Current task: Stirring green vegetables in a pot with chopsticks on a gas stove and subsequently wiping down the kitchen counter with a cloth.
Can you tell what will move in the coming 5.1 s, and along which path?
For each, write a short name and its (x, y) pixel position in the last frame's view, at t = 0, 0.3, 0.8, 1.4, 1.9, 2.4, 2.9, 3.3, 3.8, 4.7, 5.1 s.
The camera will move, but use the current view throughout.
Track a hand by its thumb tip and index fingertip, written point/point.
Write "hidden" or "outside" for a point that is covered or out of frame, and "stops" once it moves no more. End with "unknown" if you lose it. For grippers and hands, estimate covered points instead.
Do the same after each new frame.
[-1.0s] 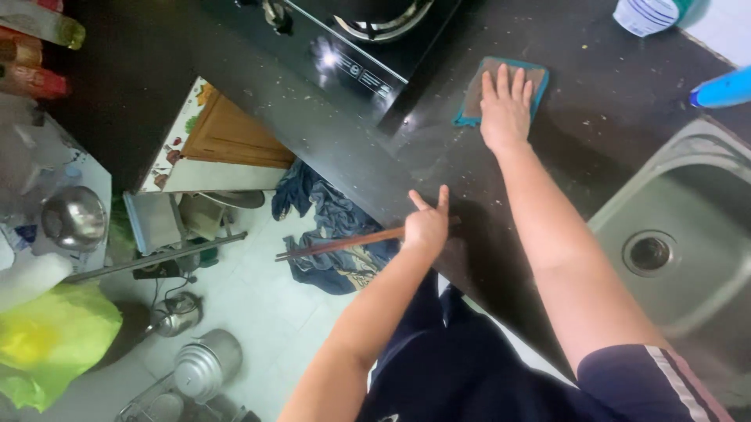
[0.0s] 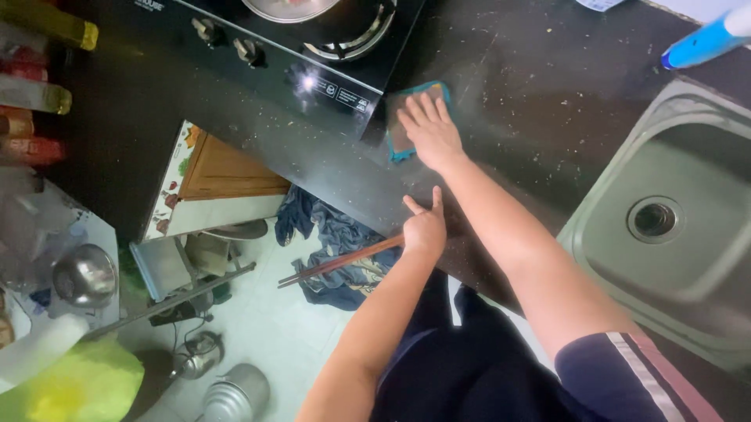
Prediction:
brown cloth with teal trim: (418, 120) (506, 80) (594, 88) (612, 142) (569, 211) (543, 267) (570, 315) (601, 333) (525, 289) (478, 217) (464, 208)
pair of long wooden chopsticks: (356, 256) (355, 254) (349, 252) (346, 254) (342, 258) (346, 264) (350, 269) (339, 275) (359, 264) (320, 252) (291, 243)
left hand: (430, 222)/(431, 184) (428, 224)/(431, 185) (431, 231)/(427, 181) (434, 239)/(428, 182) (424, 248)/(419, 187) (428, 246)/(418, 187) (428, 249)/(415, 189) (424, 248)/(412, 191) (422, 218)/(421, 184) (372, 205)/(366, 181) (339, 201)/(332, 178)
right hand: (410, 136)/(398, 110) (487, 92)/(489, 60) (571, 99)/(588, 67) (594, 154)/(618, 125) (551, 224)/(570, 197) (528, 280)/(532, 255) (563, 331)/(550, 304) (576, 343)/(579, 318) (511, 305)/(500, 281) (467, 236)/(456, 211) (453, 223)/(444, 197)

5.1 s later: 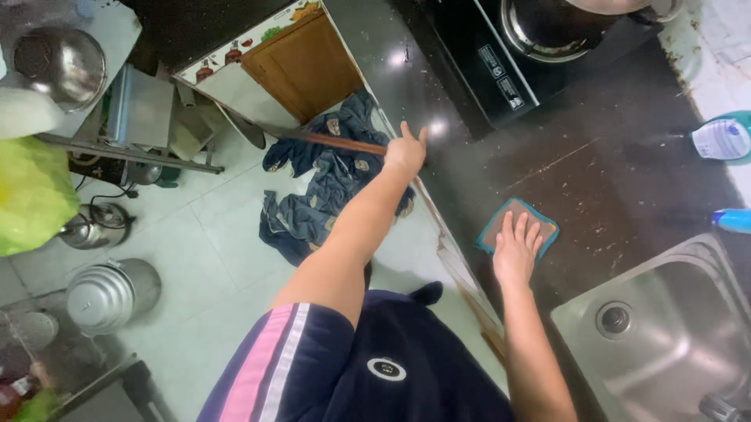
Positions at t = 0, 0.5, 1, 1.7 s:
brown cloth with teal trim: (518, 231) (517, 227) (522, 212) (497, 111)
left hand: (412, 146)/(423, 124) (425, 149)/(427, 135) (421, 153)/(428, 135) (420, 159)/(429, 138)
right hand: (497, 235)/(508, 212) (499, 227)/(515, 208) (517, 214)/(524, 204) (486, 108)/(493, 92)

